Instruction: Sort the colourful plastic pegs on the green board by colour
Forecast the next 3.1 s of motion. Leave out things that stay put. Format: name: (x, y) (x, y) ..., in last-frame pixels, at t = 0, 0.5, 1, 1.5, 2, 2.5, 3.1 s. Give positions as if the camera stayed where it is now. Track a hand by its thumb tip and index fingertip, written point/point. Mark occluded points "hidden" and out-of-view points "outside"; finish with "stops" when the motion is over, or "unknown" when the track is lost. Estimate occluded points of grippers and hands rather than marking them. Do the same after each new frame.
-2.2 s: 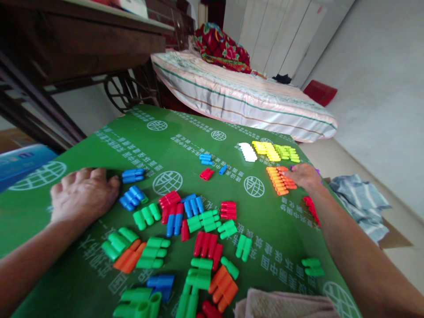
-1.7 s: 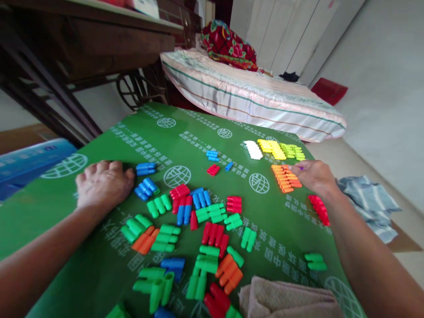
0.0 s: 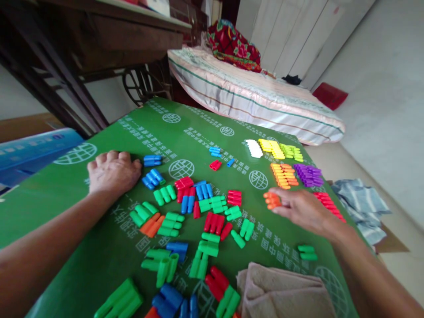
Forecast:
orange triple peg block: (272, 200) (284, 186) (293, 176) (292, 181) stops
small orange peg: outside outside outside outside outside outside (229, 312)

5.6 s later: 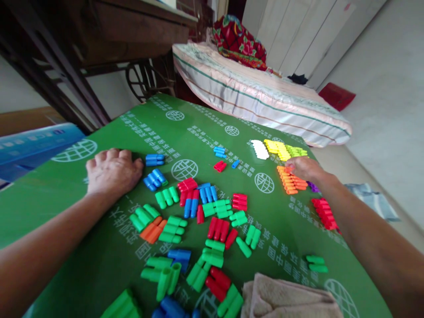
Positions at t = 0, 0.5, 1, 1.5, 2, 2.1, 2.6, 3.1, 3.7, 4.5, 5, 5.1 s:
orange double peg block: (154, 230) (154, 230) (154, 230) (154, 230) (145, 240) (191, 213) (292, 177) (291, 177) hidden hidden hidden hidden
orange triple peg block: outside outside outside outside outside outside outside outside outside outside (225, 268) (235, 256)

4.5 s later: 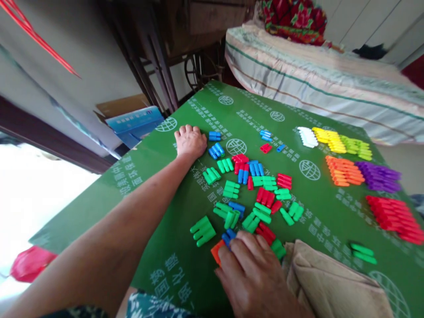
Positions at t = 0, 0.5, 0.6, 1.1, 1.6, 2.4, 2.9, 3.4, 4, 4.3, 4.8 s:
orange triple peg block: (218, 252) (269, 219) (277, 214) (308, 194) (309, 193) (343, 173) (340, 173) (341, 173) (335, 174) stops
green double peg block: (363, 253) (363, 253) (363, 253) (363, 253) (363, 253) (363, 253) (363, 253) (363, 253) (356, 247) (353, 245) (348, 242)
left hand: (204, 135)/(197, 133) (204, 134)/(197, 132) (204, 134)/(197, 132) (204, 132)/(196, 131) (206, 129)/(195, 130) (205, 127)/(194, 128) (205, 130)/(193, 130) (206, 128)/(193, 129) (204, 127)/(193, 128) (198, 129)/(189, 125) (199, 162)/(196, 155)
right hand: (224, 263)/(221, 255) (203, 267)/(205, 272) (207, 266)/(208, 278) (315, 198)/(301, 196) (309, 195)/(312, 194) (339, 172)/(341, 173) (338, 173)/(339, 175) (339, 172)/(339, 173) (328, 212)/(321, 216) (325, 220)/(317, 223) (357, 237)/(354, 229)

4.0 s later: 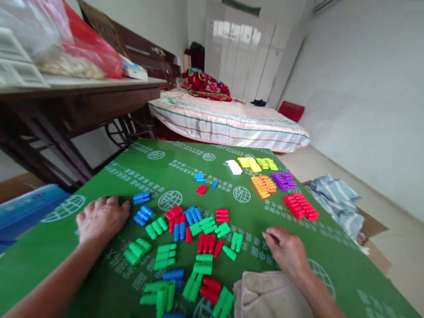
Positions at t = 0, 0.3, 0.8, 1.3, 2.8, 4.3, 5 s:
green double peg block: (292, 253) (291, 253) (290, 253) (288, 248) (273, 267) (251, 271) (248, 269)
left hand: (130, 199)/(118, 203) (124, 203)/(113, 201) (122, 248)/(122, 237) (124, 311)/(128, 283) outside outside outside
right hand: (266, 234)/(265, 240) (267, 243)/(265, 249) (294, 245)/(293, 237) (292, 248)/(291, 237) (272, 272)/(270, 256) (253, 274)/(249, 263) (252, 276)/(247, 260)

